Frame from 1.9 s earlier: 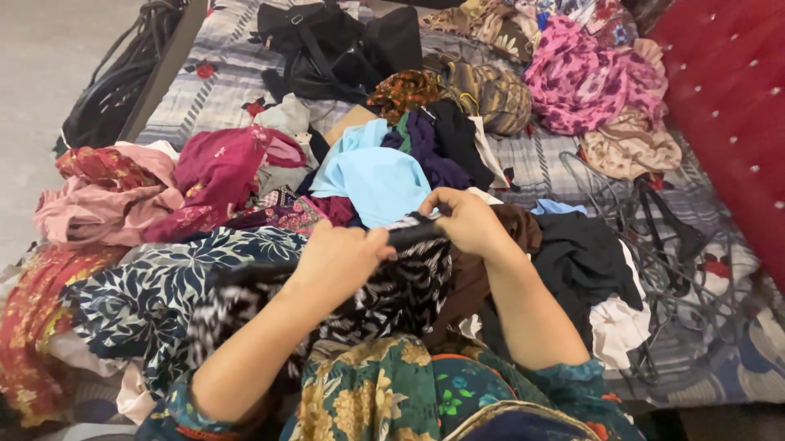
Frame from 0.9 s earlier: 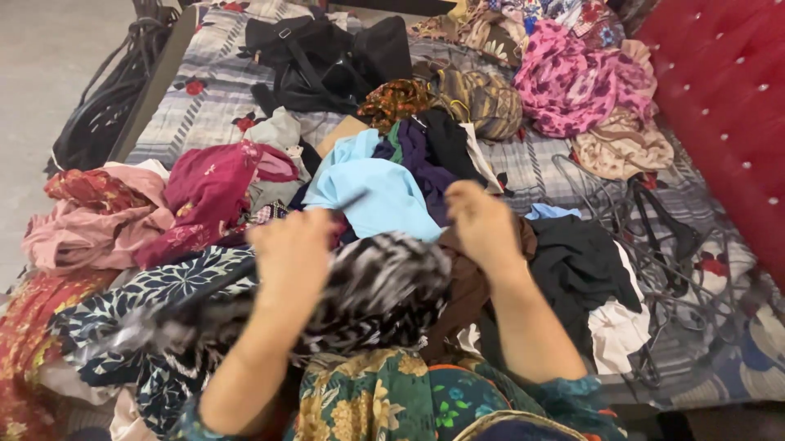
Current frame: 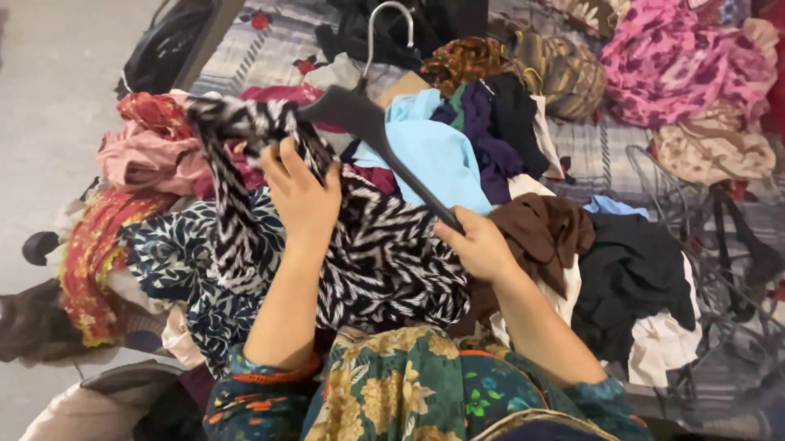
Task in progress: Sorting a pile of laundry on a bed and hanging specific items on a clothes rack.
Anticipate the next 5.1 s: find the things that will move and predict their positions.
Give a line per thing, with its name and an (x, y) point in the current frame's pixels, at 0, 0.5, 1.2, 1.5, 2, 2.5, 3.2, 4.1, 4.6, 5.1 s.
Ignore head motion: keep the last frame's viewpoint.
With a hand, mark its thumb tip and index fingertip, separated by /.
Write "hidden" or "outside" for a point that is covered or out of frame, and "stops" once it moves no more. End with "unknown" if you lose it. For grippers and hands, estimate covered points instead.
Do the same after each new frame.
black-and-white zigzag print top: (350, 239) (356, 145) (344, 221) (424, 160) (452, 204) (416, 250) (421, 247) (420, 266) (443, 237) (434, 216)
thick black hanger with metal hook: (353, 116) (403, 103) (446, 212) (491, 143) (511, 138) (505, 176) (503, 186) (583, 259) (613, 225) (700, 228)
left hand: (332, 163)/(290, 139) (420, 203)/(431, 195) (425, 173)/(402, 168) (434, 199)/(445, 182) (455, 257)/(445, 219) (391, 191)/(393, 183) (312, 171)/(334, 143) (379, 153)/(382, 189) (411, 175)/(394, 167) (273, 65)/(278, 56)
right hand: (436, 227)/(446, 231) (426, 212)/(418, 206) (428, 230)/(433, 250) (505, 124)/(484, 138) (548, 108)/(523, 111) (531, 158)/(516, 164) (501, 207)/(509, 204) (489, 241)/(486, 230) (489, 193)/(487, 164) (535, 214)/(542, 200)

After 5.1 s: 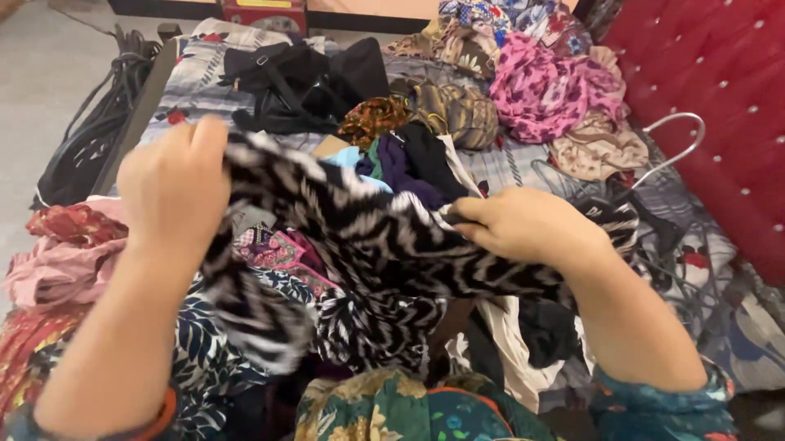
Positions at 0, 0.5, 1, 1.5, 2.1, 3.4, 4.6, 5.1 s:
black-and-white zigzag print top: (374, 251) (407, 284) (371, 271) (430, 346) (625, 428) hidden hidden hidden
thick black hanger with metal hook: (589, 214) (545, 221) (460, 193) (470, 279) (770, 403) hidden hidden hidden
left hand: (206, 149)/(210, 141) (396, 208)/(367, 189) (274, 195)/(265, 210) (418, 293)/(397, 250) (619, 372)/(592, 340) unknown
right hand: (460, 232)/(466, 220) (412, 216)/(426, 200) (472, 209)/(478, 198) (503, 279)/(518, 263) outside unknown

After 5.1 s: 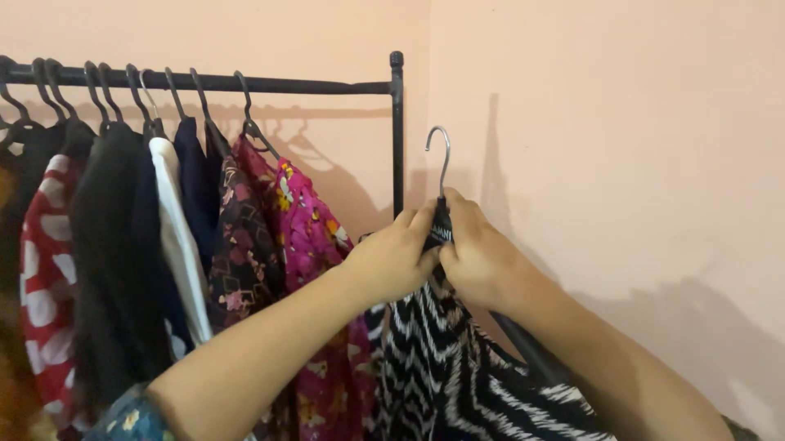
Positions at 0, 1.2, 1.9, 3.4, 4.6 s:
black-and-white zigzag print top: (448, 367) (324, 188) (267, 159) (338, 146) hidden
thick black hanger with metal hook: (440, 230) (319, 143) (265, 142) (310, 112) hidden
left hand: (437, 251)/(427, 199) (325, 123)/(310, 113) (259, 115)/(256, 116) (305, 136)/(298, 107) outside
right hand: (449, 244)/(453, 190) (331, 159)/(324, 138) (275, 125)/(274, 120) (310, 126)/(297, 95) outside

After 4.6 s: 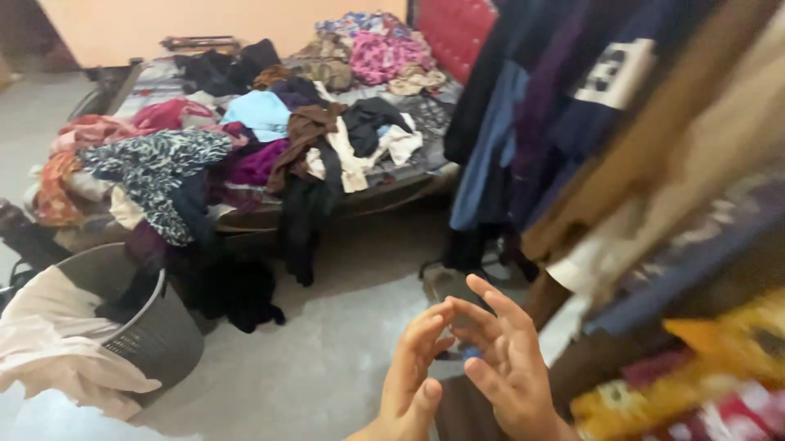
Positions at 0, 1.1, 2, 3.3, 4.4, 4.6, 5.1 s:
thin black plastic hanger: hidden hidden (416, 126) (413, 77) (261, 111) (227, 107) (212, 104)
left hand: (432, 384)/(437, 317) (351, 96)/(360, 91) (402, 128)/(401, 127) (396, 83)/(396, 87) (255, 112)/(246, 109) (235, 118)/(236, 114) (222, 121)/(215, 117)
right hand: (469, 362)/(490, 292) (361, 107)/(372, 87) (418, 133)/(425, 129) (412, 75)/(415, 68) (266, 117)/(260, 110) (235, 121)/(226, 98) (219, 116)/(216, 110)

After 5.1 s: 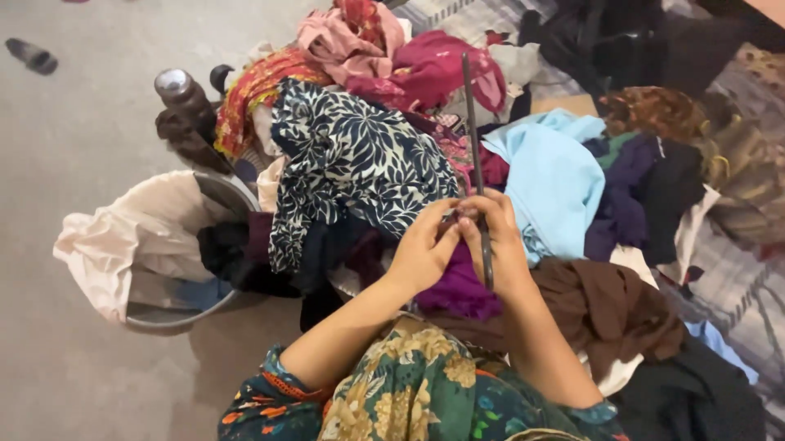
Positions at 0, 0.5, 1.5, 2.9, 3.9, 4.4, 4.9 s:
thin black plastic hanger: (477, 178) (470, 141) (602, 172) (449, 129) (455, 176) (439, 204) (470, 209)
navy-and-white leaf print garment: (356, 165) (370, 153) (508, 161) (506, 154) stops
plain dark navy garment: (325, 251) (325, 251) (360, 119) (403, 180) (415, 186) (454, 176) (565, 132)
left hand: (460, 228)/(460, 201) (372, 154)/(347, 142) (398, 131)/(407, 111) (407, 159)/(441, 129) (453, 116)/(460, 107) (446, 143)/(449, 125) (425, 152)/(456, 119)
right hand: (464, 220)/(468, 203) (460, 179)/(460, 164) (584, 175)/(603, 150) (469, 174)/(464, 144) (465, 179)/(491, 110) (520, 172)/(520, 126) outside

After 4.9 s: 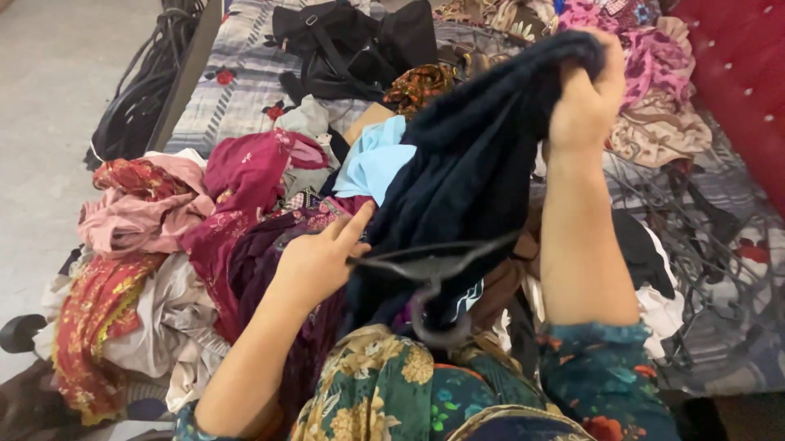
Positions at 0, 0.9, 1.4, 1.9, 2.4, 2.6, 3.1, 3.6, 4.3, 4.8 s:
thin black plastic hanger: (435, 263) (402, 176) (409, 168) (410, 178) (497, 260) (519, 271) (509, 255) (480, 246) (551, 236) (551, 236)
navy-and-white leaf print garment: (466, 298) (466, 298) (466, 298) (466, 298) (466, 298) (466, 298) (459, 163) (414, 130) (429, 183) (380, 264)
plain dark navy garment: (466, 172) (409, 258) (378, 236) (386, 260) (471, 309) (480, 315) (474, 297) (449, 290) (490, 303) (490, 303)
left hand: (364, 250)/(368, 209) (392, 252)/(374, 233) (287, 201)/(284, 192) (346, 221)/(326, 231) (430, 293)/(417, 278) (455, 280)/(456, 280) (412, 230)/(422, 204) (362, 161)/(360, 145) (329, 219)/(294, 180) (234, 240)/(218, 210)
right hand: (563, 51)/(573, 30) (429, 166)/(447, 179) (442, 163)/(459, 178) (434, 173)/(455, 184) (488, 255)/(518, 245) (511, 267)/(547, 265) (504, 244)/(529, 246) (473, 232)/(485, 223) (445, 181)/(433, 164) (493, 169)/(486, 154)

